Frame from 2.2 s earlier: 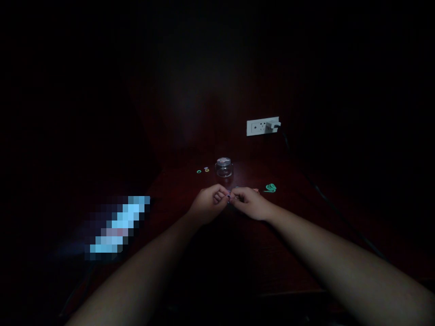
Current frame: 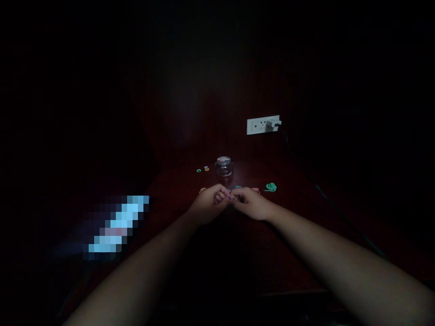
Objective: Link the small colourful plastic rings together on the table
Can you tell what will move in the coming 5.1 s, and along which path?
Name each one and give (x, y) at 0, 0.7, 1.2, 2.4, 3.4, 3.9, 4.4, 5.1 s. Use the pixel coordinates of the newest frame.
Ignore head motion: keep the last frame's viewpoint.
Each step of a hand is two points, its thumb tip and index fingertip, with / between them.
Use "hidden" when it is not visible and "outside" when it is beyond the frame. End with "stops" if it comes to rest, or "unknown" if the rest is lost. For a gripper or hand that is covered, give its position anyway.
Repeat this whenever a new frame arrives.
left hand: (229, 201)/(230, 199) (229, 201)/(229, 199) (229, 201)/(230, 199) (229, 201)/(230, 199) (230, 198)/(230, 198) (220, 187)/(222, 187) (229, 196)/(229, 197) (229, 196)/(228, 196)
right hand: (230, 203)/(237, 206) (229, 203)/(237, 206) (229, 203)/(237, 207) (229, 204)/(237, 207) (231, 199)/(234, 203) (232, 195)/(235, 199) stops

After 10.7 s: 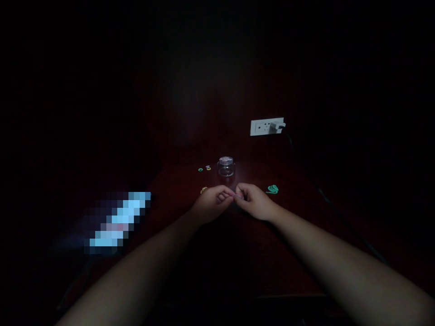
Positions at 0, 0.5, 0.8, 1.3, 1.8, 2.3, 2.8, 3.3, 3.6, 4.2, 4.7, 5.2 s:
left hand: (233, 200)/(236, 198) (233, 198)/(233, 197) (233, 198)/(233, 196) (235, 199)/(233, 197) (233, 197)/(231, 196) (232, 197)/(231, 196) (229, 194)/(228, 195) (228, 193)/(227, 195) (231, 197)/(229, 197) (233, 198)/(231, 197) (231, 194)/(231, 196) (231, 193)/(232, 194)
right hand: (235, 199)/(242, 201) (234, 196)/(245, 199) (234, 196)/(233, 193) (233, 196)/(237, 197) (235, 196)/(235, 195) (235, 192)/(236, 193) (237, 193)/(237, 195) (236, 194)/(238, 195) (235, 195)/(235, 195) (234, 195)/(237, 200) stops

